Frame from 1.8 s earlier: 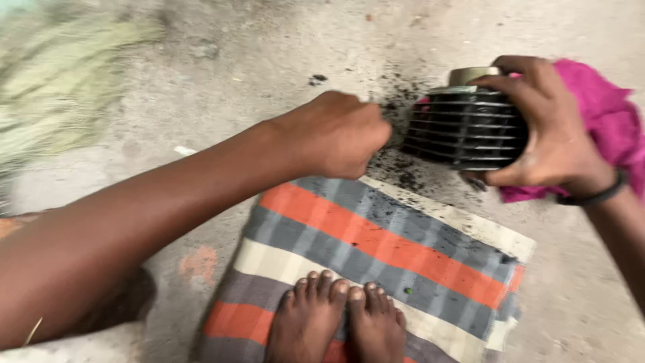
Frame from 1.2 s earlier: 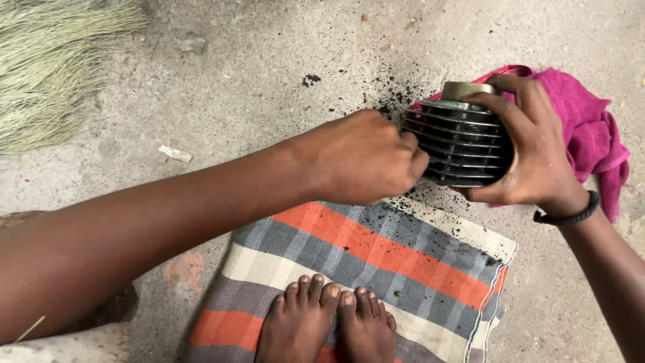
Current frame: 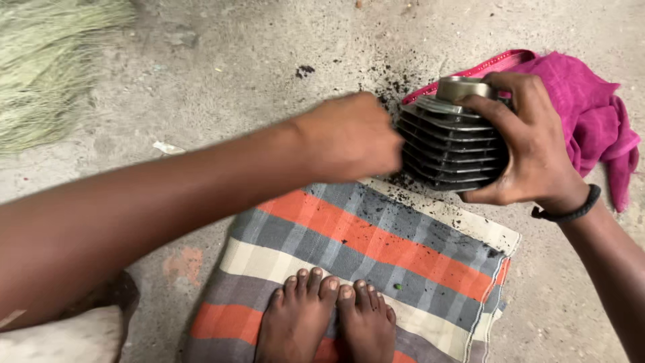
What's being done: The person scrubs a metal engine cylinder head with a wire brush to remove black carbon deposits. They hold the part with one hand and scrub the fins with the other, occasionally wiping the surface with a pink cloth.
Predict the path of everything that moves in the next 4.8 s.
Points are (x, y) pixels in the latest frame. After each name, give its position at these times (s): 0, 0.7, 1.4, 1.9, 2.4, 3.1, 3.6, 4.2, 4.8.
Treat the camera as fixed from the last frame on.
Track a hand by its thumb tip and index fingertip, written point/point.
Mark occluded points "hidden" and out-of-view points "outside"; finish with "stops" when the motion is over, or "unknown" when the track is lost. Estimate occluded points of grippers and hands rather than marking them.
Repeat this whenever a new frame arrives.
black finned engine cylinder: (453, 136) (457, 127) (457, 126) (460, 126) (455, 130) (508, 119) (490, 131) (463, 135) (463, 112)
thin metal scrubbing tool: hidden hidden hidden (401, 160) (399, 148) (395, 128) (455, 149) hidden hidden
left hand: (368, 155)/(362, 158) (392, 159)/(400, 145) (318, 160)/(336, 149) (359, 171)/(368, 161) (381, 173)/(388, 159) (367, 138)/(370, 128) (400, 150)/(424, 146) (354, 159)/(354, 161) (363, 138)/(389, 128)
right hand: (457, 185)/(471, 100) (465, 173)/(470, 86) (466, 177)/(474, 89) (467, 174)/(477, 89) (467, 176)/(476, 91) (517, 172)/(549, 80) (491, 184)/(512, 92) (471, 191)/(480, 102) (468, 163)/(472, 70)

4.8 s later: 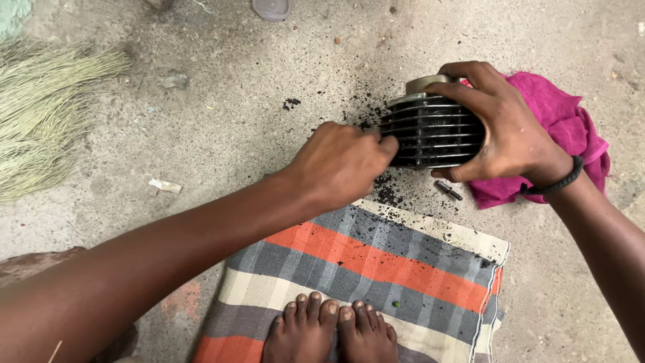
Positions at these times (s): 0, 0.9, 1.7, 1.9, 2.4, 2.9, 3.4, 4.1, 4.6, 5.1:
black finned engine cylinder: (432, 127) (430, 127) (432, 127) (429, 128) (431, 130) (432, 130) (432, 128) (430, 131) (435, 137) (424, 149)
thin metal scrubbing tool: hidden hidden (369, 159) hidden hidden hidden hidden hidden hidden (326, 89)
left hand: (343, 159)/(367, 148) (332, 173)/(345, 162) (326, 183)/(339, 162) (334, 173)/(347, 162) (344, 167)/(353, 167) (345, 169)/(355, 162) (344, 168)/(362, 155) (369, 169)/(375, 154) (314, 173)/(318, 173) (308, 85)/(303, 81)
right hand: (444, 173)/(434, 89) (442, 177)/(438, 91) (440, 175)/(438, 88) (438, 178)/(434, 91) (442, 176)/(434, 95) (443, 181)/(438, 93) (442, 175)/(437, 93) (442, 177)/(436, 95) (446, 191)/(444, 104) (431, 196)/(438, 107)

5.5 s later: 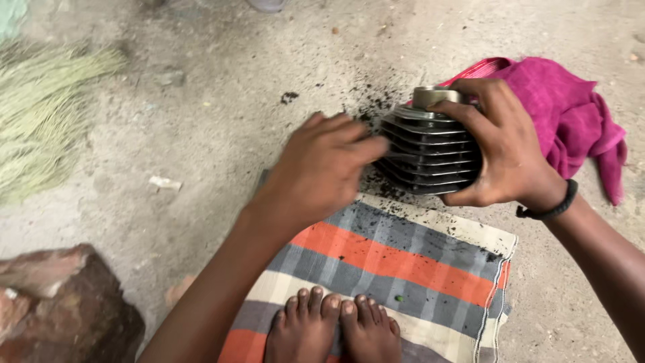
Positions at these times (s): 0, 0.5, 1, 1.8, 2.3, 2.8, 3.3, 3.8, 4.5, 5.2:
left hand: (354, 158)/(383, 147) (340, 165)/(352, 158) (363, 176)/(383, 169) (361, 188)/(375, 180) (361, 185)/(368, 173) (365, 170)/(373, 168) (372, 180)/(372, 177) (375, 181)/(376, 177) (360, 171)/(362, 166) (353, 173)/(365, 169)
right hand: (440, 186)/(442, 102) (441, 194)/(446, 108) (434, 191)/(442, 107) (439, 194)/(434, 116) (439, 194)/(437, 115) (434, 195)/(431, 115) stops

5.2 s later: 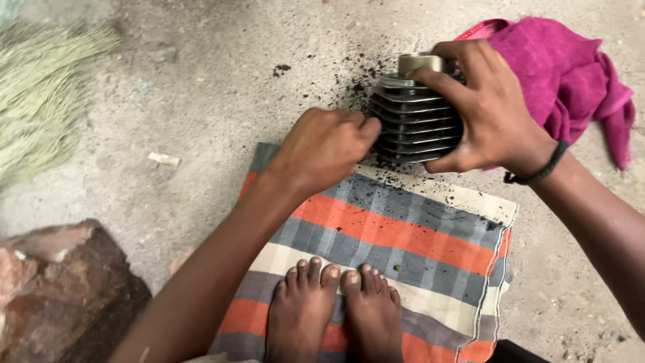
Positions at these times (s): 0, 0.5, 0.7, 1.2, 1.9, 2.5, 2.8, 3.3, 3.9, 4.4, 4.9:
left hand: (344, 140)/(355, 135) (344, 131)/(354, 129) (351, 141)/(358, 141) (341, 138)/(358, 136) (367, 136)/(363, 140) (361, 152)/(377, 150) (322, 147)/(335, 144) (353, 136)/(360, 138) (357, 159)/(366, 138) (361, 146)/(366, 132) (350, 148)/(357, 134)
right hand: (424, 158)/(420, 75) (420, 165)/(417, 79) (425, 158)/(419, 74) (422, 164)/(418, 77) (422, 158)/(418, 75) (425, 160)/(423, 75) (424, 166)/(421, 79) (424, 152)/(420, 72) (424, 155)/(421, 72) (427, 154)/(423, 72) (426, 159)/(436, 52)

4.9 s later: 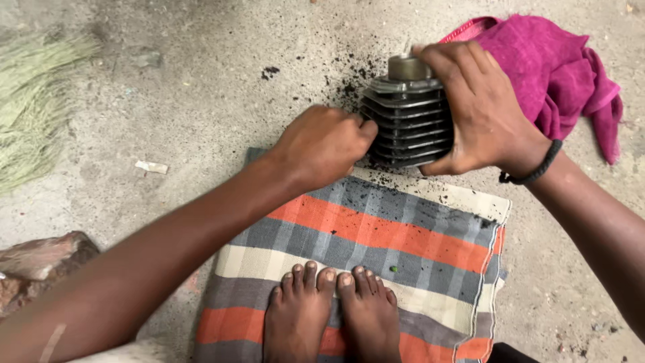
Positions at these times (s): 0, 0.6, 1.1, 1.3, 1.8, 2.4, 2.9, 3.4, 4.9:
black finned engine cylinder: (407, 115) (410, 118) (411, 122) (411, 125) (412, 127) (412, 127) (412, 126) (410, 121) (410, 120)
left hand: (340, 147)/(347, 133) (340, 143)/(352, 134) (335, 152)/(347, 147) (323, 133)/(343, 132) (338, 139)/(345, 134) (331, 141)/(337, 137) (336, 142)/(343, 132) (334, 135)/(345, 134) (353, 141)/(354, 139)
right hand: (418, 158)/(425, 49) (414, 168)/(413, 64) (423, 167)/(415, 81) (423, 173)/(413, 85) (417, 175)/(414, 85) (417, 178)/(415, 84) (420, 173)/(414, 86) (419, 166)/(416, 79) (416, 168)/(415, 78)

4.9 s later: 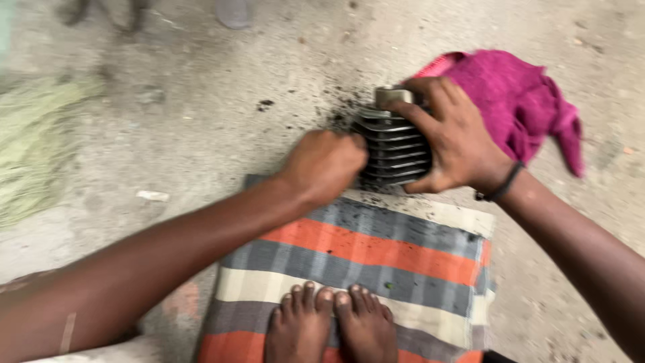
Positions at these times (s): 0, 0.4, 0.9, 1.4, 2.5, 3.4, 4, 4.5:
thin metal scrubbing tool: hidden hidden hidden (365, 150) hidden hidden (356, 166) (371, 170)
left hand: (342, 162)/(343, 159) (335, 155)/(342, 154) (307, 144)/(315, 136) (327, 152)/(332, 148) (317, 154)/(328, 141) (328, 159)/(331, 160) (323, 165)/(323, 159) (342, 161)/(340, 160)

